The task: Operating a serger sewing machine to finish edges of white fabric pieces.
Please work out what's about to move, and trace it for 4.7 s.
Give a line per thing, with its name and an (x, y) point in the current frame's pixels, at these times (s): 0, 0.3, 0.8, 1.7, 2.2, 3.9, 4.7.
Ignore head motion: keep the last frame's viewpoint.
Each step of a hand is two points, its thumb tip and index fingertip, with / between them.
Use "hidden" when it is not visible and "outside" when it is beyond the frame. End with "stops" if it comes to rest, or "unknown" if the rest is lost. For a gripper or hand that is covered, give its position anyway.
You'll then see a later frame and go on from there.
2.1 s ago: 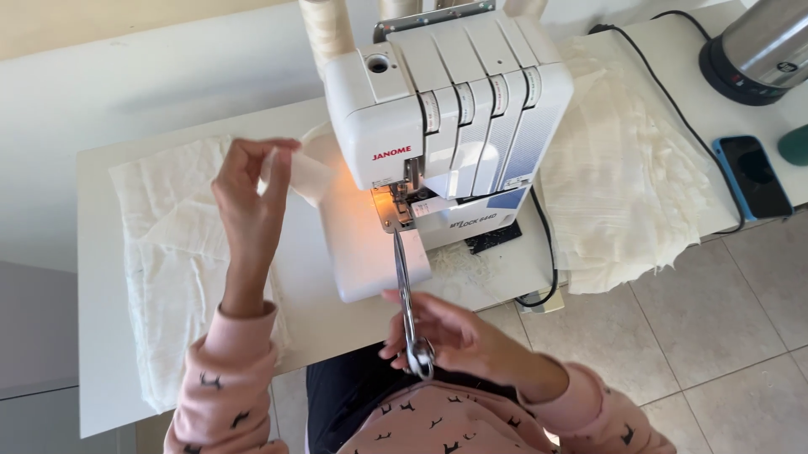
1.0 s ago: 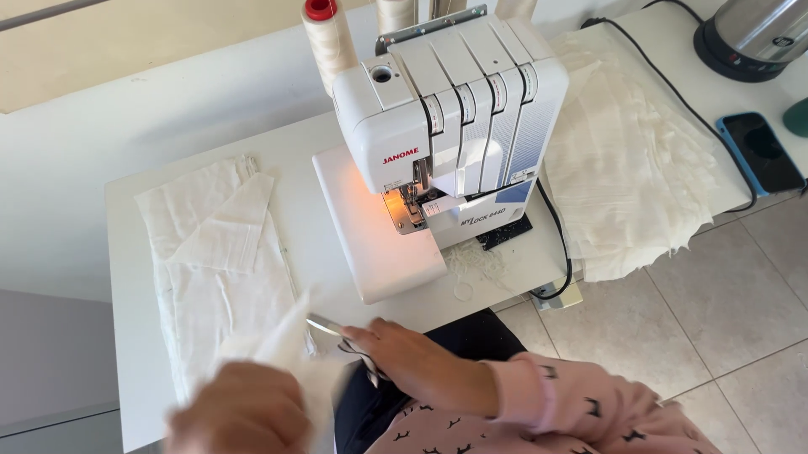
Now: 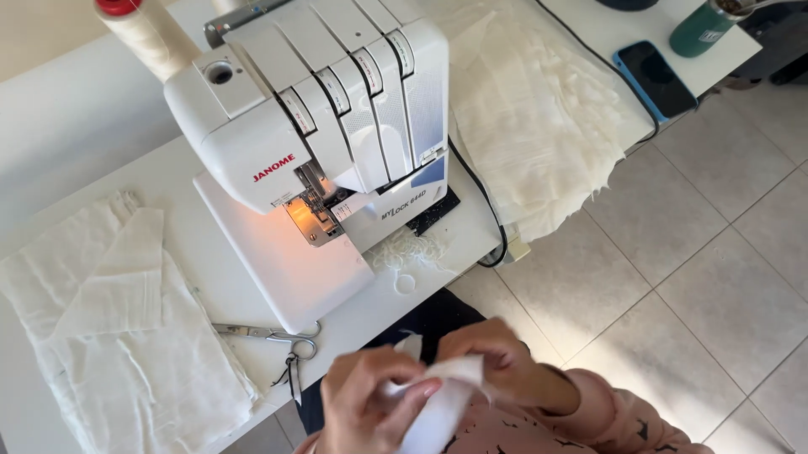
white fabric piece: (439, 406) (556, 341) (618, 121) (501, 124) stops
white fabric piece: (126, 334) (126, 334) (126, 334) (126, 334) (126, 334) (13, 277) (20, 259)
left hand: (441, 384)/(416, 372) (467, 362)/(461, 350) (467, 361)/(471, 358) (447, 355)/(453, 359) (407, 392)/(414, 383) outside outside
right hand: (447, 389)/(442, 378) (560, 309)/(563, 307) (592, 160)/(583, 153) (609, 197)/(619, 184) (492, 175)/(489, 146) outside outside

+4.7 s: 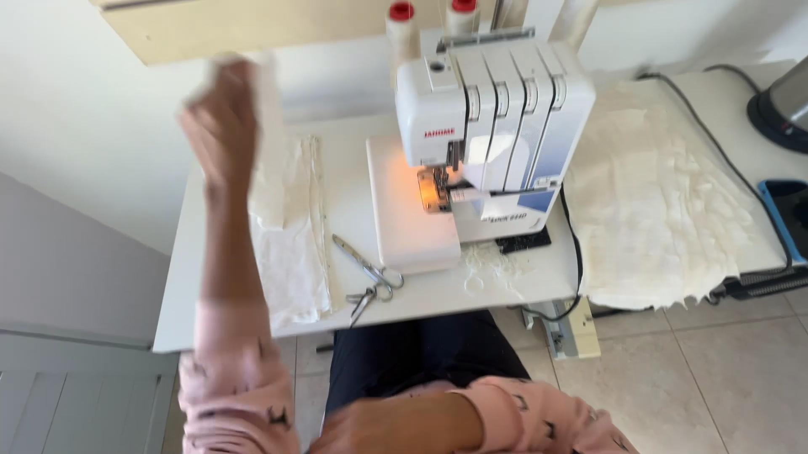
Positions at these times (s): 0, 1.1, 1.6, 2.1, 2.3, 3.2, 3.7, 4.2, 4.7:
metal scissors: (370, 269) (370, 269) (370, 269) (340, 210) (338, 182) stops
white fabric piece: (269, 139) hidden hidden hidden (484, 332) (409, 250) (417, 241) (408, 247) (409, 243)
left hand: (246, 78)/(250, 78) (610, 375)/(624, 366) (436, 316)/(432, 313) (365, 259)/(371, 245) (414, 316)/(426, 247) (430, 241)/(430, 209) (410, 203)/(403, 170) (378, 76)/(416, 93) (387, 85)/(390, 86)

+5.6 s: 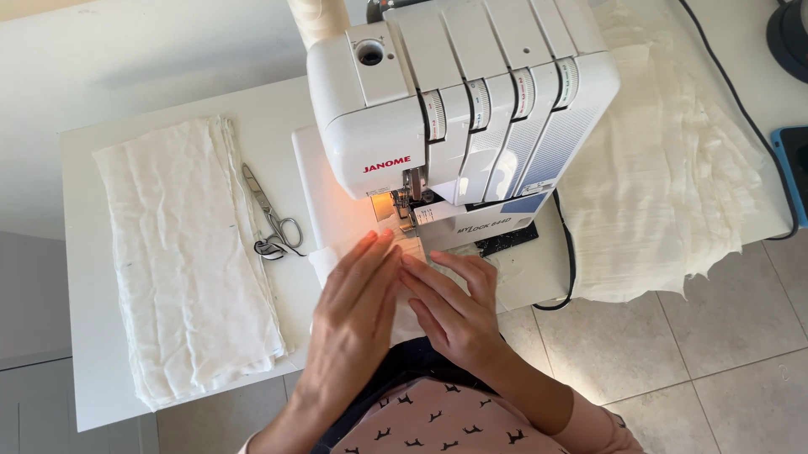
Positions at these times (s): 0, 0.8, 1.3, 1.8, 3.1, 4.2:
white fabric piece: (379, 284) (373, 278) (376, 278) (376, 278) (393, 274) (378, 275)
left hand: (398, 279)/(399, 251) (404, 279)/(411, 241) (403, 269)/(403, 240) (397, 274)/(396, 240) (387, 244)/(389, 211) (381, 210)/(376, 193)
right hand: (405, 295)/(401, 266) (416, 300)/(410, 276) (414, 298)/(412, 273) (415, 295)/(413, 271) (419, 301)/(406, 268) (419, 318)/(403, 283)

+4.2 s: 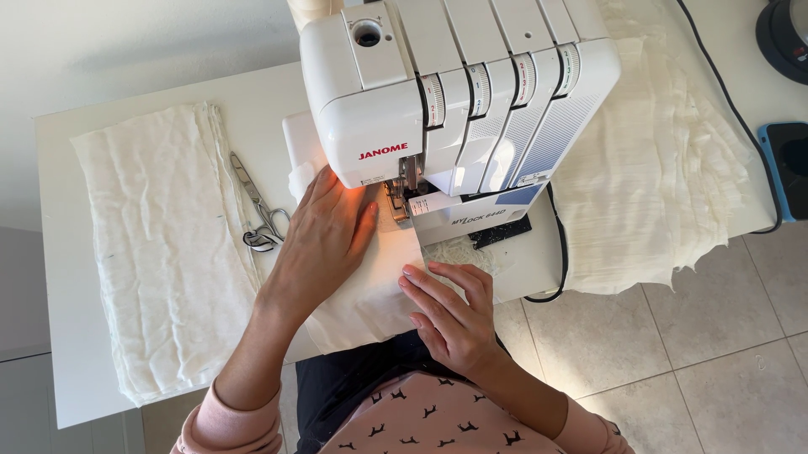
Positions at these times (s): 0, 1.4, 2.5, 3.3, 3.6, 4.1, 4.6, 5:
white fabric piece: (369, 271) (356, 261) (359, 262) (357, 258) (357, 255) (357, 250) (357, 243) (359, 242)
left hand: (372, 206)/(366, 189) (363, 169)/(364, 159) (354, 173)/(363, 141) (370, 171)/(364, 167) (365, 172)/(364, 156) (354, 163)/(363, 136) (344, 154)/(358, 117) (360, 172)/(365, 139)

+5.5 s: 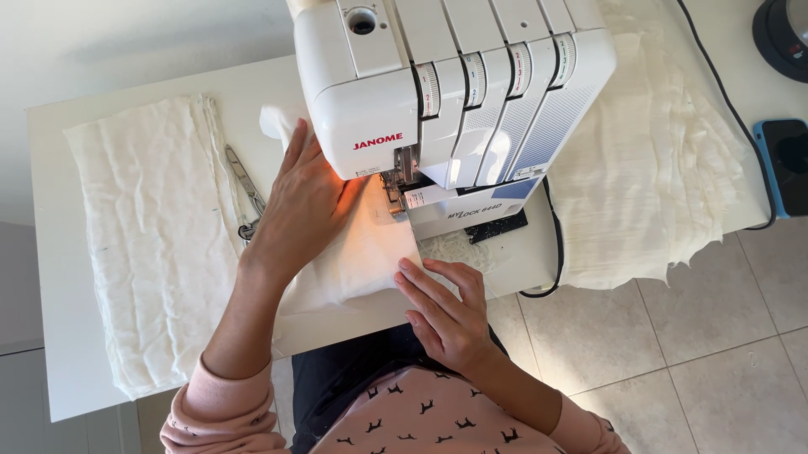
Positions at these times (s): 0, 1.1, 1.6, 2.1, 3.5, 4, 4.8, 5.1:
white fabric piece: (356, 240) (363, 238) (361, 233) (355, 227) (354, 219) (354, 217) (350, 211) (348, 210)
left hand: (363, 173)/(366, 151) (364, 174)/(365, 153) (366, 166)/(362, 157) (354, 159)/(358, 141) (342, 165)/(360, 135) (372, 171)/(366, 168) (349, 163)/(361, 140) (341, 161)/(356, 132)
right hand: (403, 307)/(395, 276) (411, 309)/(395, 273) (410, 308)/(396, 272) (411, 307)/(396, 271) (411, 299)/(395, 264) (409, 290)/(396, 253) (404, 279)/(395, 236) (405, 279)/(396, 236)

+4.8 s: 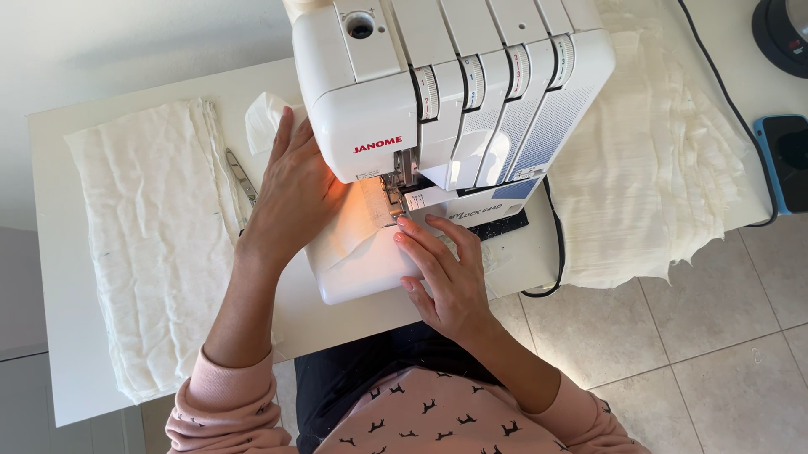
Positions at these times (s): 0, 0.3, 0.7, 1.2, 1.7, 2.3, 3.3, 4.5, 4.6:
metal scissors: (249, 190) (249, 190) (249, 190) (239, 196) (286, 260) (326, 341) (408, 423) outside hidden
white fabric piece: (347, 212) (345, 211) (340, 207) (325, 198) (322, 179) (312, 179) (262, 262) outside outside
left hand: (345, 164)/(357, 140) (338, 162)/(352, 132) (329, 156)/(345, 117) (330, 137)/(338, 108) (326, 115)/(320, 128) (323, 96)/(320, 81) (255, 246)/(232, 237) outside/(525, 437) outside/(545, 429)
right hand: (402, 279)/(393, 236) (403, 279)/(393, 236) (394, 328)/(384, 310) (253, 304)/(240, 264) (283, 322)/(277, 273) (361, 348)/(350, 322) (446, 370)/(403, 330) outside/(579, 432) outside

